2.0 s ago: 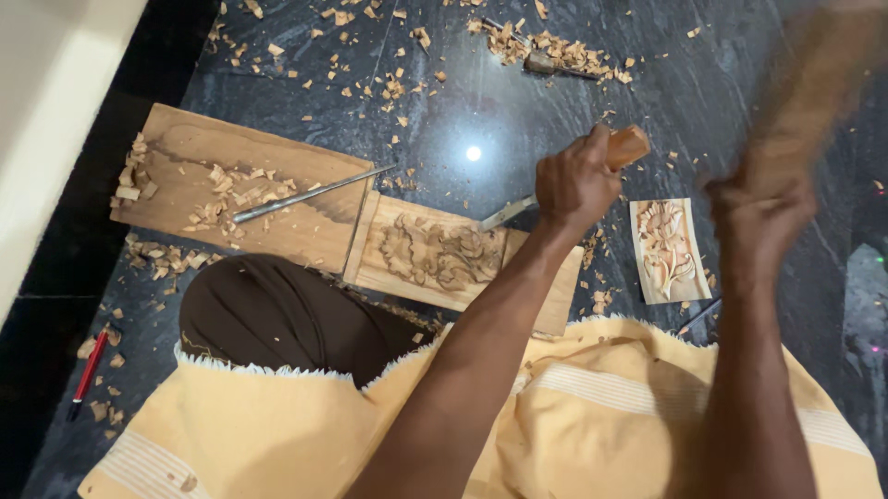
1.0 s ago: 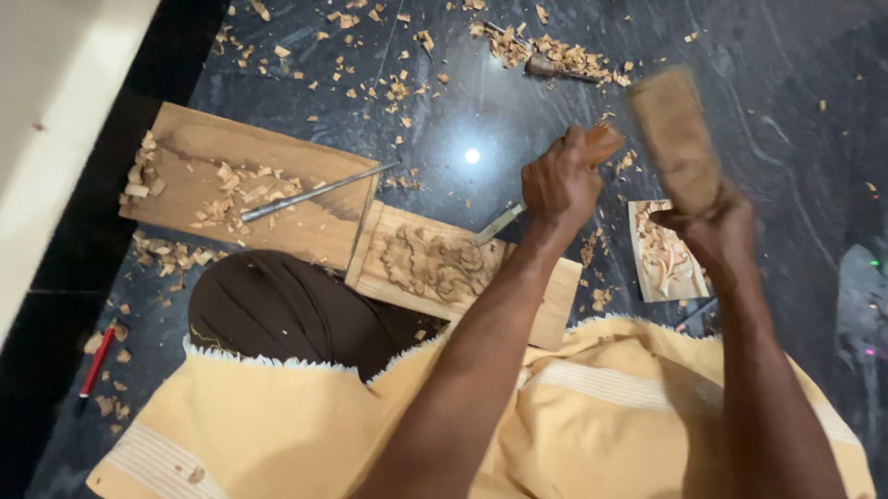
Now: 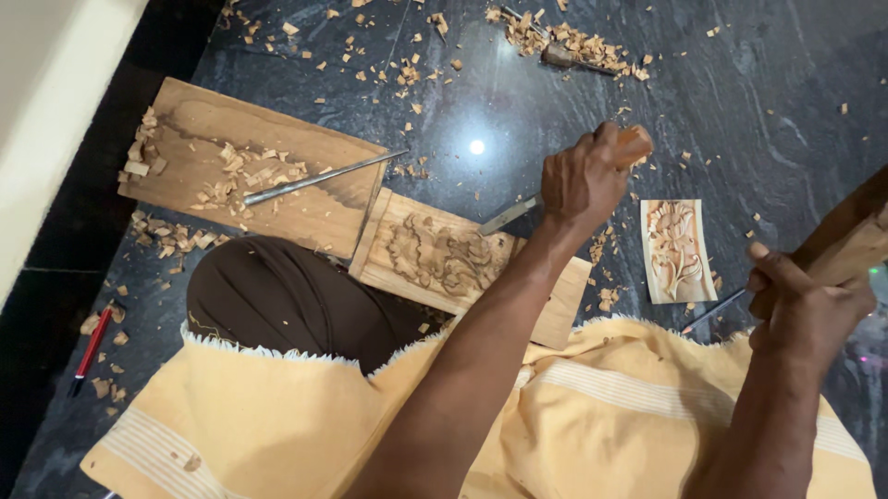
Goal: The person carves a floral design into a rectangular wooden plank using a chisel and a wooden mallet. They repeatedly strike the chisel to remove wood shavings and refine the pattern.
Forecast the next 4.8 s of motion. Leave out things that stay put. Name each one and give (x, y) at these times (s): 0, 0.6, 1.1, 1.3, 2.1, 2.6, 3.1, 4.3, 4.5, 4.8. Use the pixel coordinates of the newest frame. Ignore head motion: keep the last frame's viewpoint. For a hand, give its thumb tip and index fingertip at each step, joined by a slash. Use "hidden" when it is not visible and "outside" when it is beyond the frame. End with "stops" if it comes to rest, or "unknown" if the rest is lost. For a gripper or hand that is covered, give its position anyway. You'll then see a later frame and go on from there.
wooden-handled chisel: (568, 183) (556, 170) (554, 170) (555, 171) (470, 111) (490, 143) (495, 147) (524, 147) (509, 133) (535, 152)
wooden block mallet: (838, 247) (678, 121) (662, 98) (757, 58) (786, 235) (803, 247) (794, 245) (803, 107) (885, 117) outside
left hand: (617, 162)/(610, 137) (604, 143)/(591, 117) (594, 144)/(581, 121) (590, 147)/(577, 122) (510, 56)/(487, 41) (525, 83)/(511, 85) (533, 93)/(522, 88) (571, 105)/(564, 100) (560, 76)/(540, 75) (591, 106)/(572, 100)
right hand: (762, 250)/(805, 253) (694, 171)/(728, 139) (664, 175)/(683, 136) (690, 132)/(706, 120) (698, 285)/(723, 289) (705, 293)/(728, 302) (697, 295)/(723, 295) (714, 137)/(790, 75) (776, 153)/(868, 109) (810, 148)/outside

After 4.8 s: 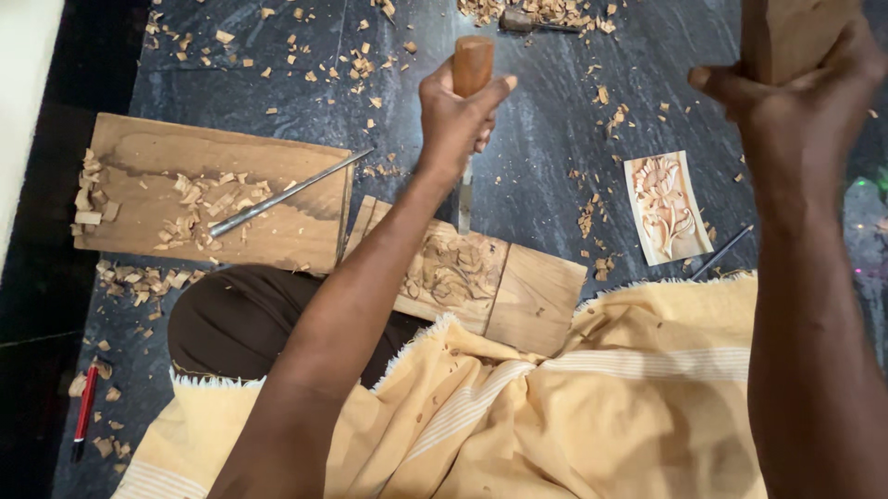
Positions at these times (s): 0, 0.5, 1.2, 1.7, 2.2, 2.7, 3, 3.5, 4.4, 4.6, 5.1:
wooden-handled chisel: (469, 134) (494, 142) (433, 114) (454, 139) (468, 139) (455, 143) (449, 132) (468, 144) (514, 102) (470, 69) (327, 137)
wooden block mallet: (798, 39) (663, 21) (743, 48) (736, 28) (677, 40) (633, 49) (712, 187) (777, 113) (707, 128) (677, 227) (562, 204)
wooden plank with floral carving: (466, 276) (466, 276) (466, 276) (466, 276) (466, 276) (466, 276) (466, 276) (466, 276) (466, 276) (466, 276) (447, 250)
left hand: (510, 82)/(492, 79) (535, 101)/(527, 93) (464, 47)/(450, 63) (483, 85)/(470, 87) (495, 92)/(485, 87) (494, 106)/(500, 97) (469, 62)/(461, 76) (500, 81)/(490, 95) (555, 126)/(557, 87) (530, 43)/(502, 5) (304, 64)/(294, 48)
right hand: (704, 84)/(770, 26) (596, 66)/outside (666, 93)/(730, 34) (654, 61)/outside (597, 25)/outside (600, 98)/(648, 32) (647, 236)/(670, 241) (680, 168)/(724, 164) (662, 210)/(704, 171) (635, 279)/(647, 273) (535, 246)/(559, 239)

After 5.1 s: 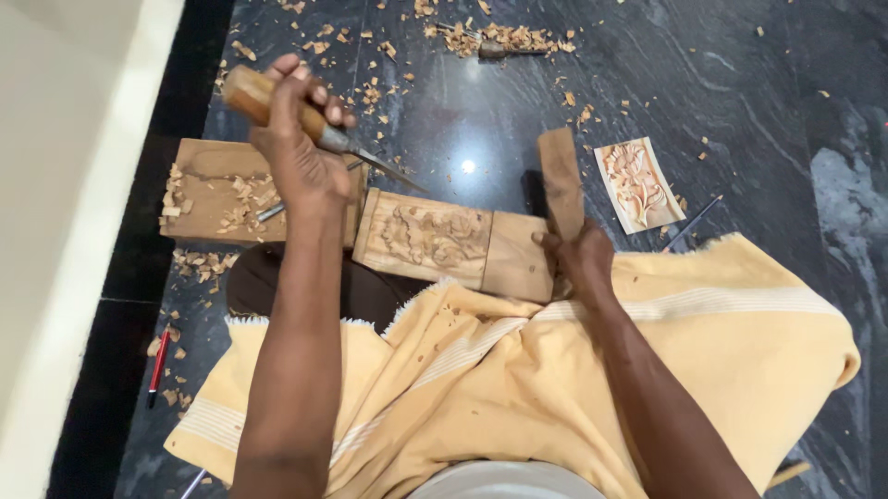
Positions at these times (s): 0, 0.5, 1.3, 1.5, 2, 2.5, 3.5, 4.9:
wooden-handled chisel: (326, 134) (350, 114) (317, 132) (326, 131) (373, 134) (388, 138) (397, 148) (402, 146)
wooden block mallet: (563, 197) (569, 162) (569, 162) (572, 161) (631, 122) (738, 107) (392, 71) (675, 10)
wooden plank with floral carving: (455, 245) (453, 224) (450, 211) stops
left hand: (303, 75)/(296, 65) (355, 50)/(334, 45) (294, 71)/(310, 83) (314, 76)/(320, 80) (359, 78)/(371, 94) (396, 88)/(396, 94) (414, 112)/(399, 98) (422, 104)/(416, 105)
right hand: (539, 237)/(564, 232) (537, 200)/(562, 201) (541, 205)/(569, 200) (544, 206)/(571, 205) (577, 169)/(592, 174) (631, 159)/(650, 168) (474, 57)/(456, 39) (584, 82)/(611, 29)

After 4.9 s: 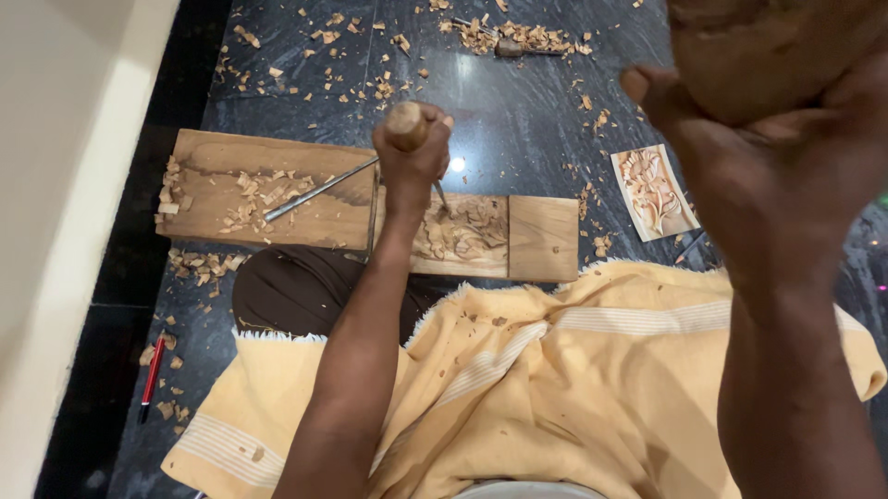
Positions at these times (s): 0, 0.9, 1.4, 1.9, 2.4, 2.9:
wooden-handled chisel: (425, 162) (388, 162) (422, 162) (436, 163) (440, 170) (439, 182)
wooden block mallet: (777, 58) (605, 104) (810, 94) (775, 86) (488, 100) (492, 145)
left hand: (449, 121)/(442, 121) (374, 117)/(375, 117) (441, 119)/(433, 120) (473, 125)/(463, 132) (468, 150)/(463, 142) (459, 159)/(435, 137)
right hand: (659, 120)/(704, 71) (567, 186)/(614, 155) (671, 143)/(737, 117) (648, 135)/(707, 101) (569, 137)/(576, 99) (574, 169)/(573, 141)

